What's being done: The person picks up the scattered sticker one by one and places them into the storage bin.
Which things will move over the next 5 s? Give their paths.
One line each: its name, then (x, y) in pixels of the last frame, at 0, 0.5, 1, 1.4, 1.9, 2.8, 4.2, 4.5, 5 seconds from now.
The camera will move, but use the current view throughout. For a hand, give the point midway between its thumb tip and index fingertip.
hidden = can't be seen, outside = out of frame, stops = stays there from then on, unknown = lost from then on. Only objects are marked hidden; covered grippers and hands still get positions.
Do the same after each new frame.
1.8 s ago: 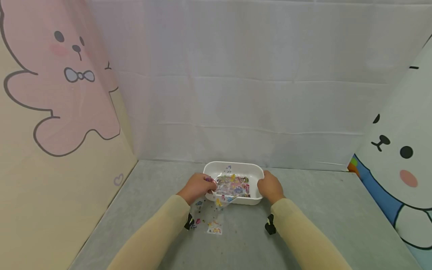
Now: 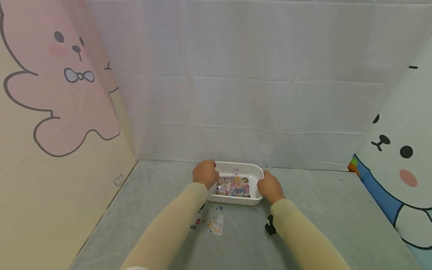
left hand: (214, 170) (203, 168) (195, 177) (194, 194) (199, 204) (198, 207) (193, 212) stops

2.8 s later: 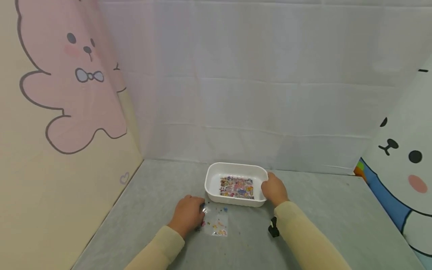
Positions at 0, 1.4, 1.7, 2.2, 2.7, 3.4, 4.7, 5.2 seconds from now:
clear sticker sheet with colorful stickers: (213, 220) (210, 222) (212, 221) (215, 215) (215, 215) (223, 205) (237, 177) (237, 184)
left hand: (202, 207) (197, 212) (198, 213) (198, 212) (201, 207) (209, 194) (226, 172) (230, 176)

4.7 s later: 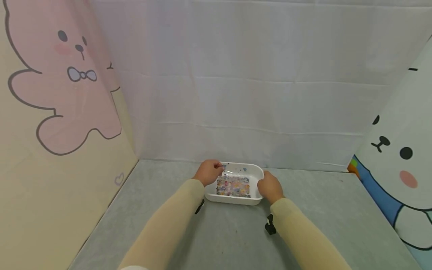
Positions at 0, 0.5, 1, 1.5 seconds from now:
clear sticker sheet with colorful stickers: (233, 176) (234, 183) stops

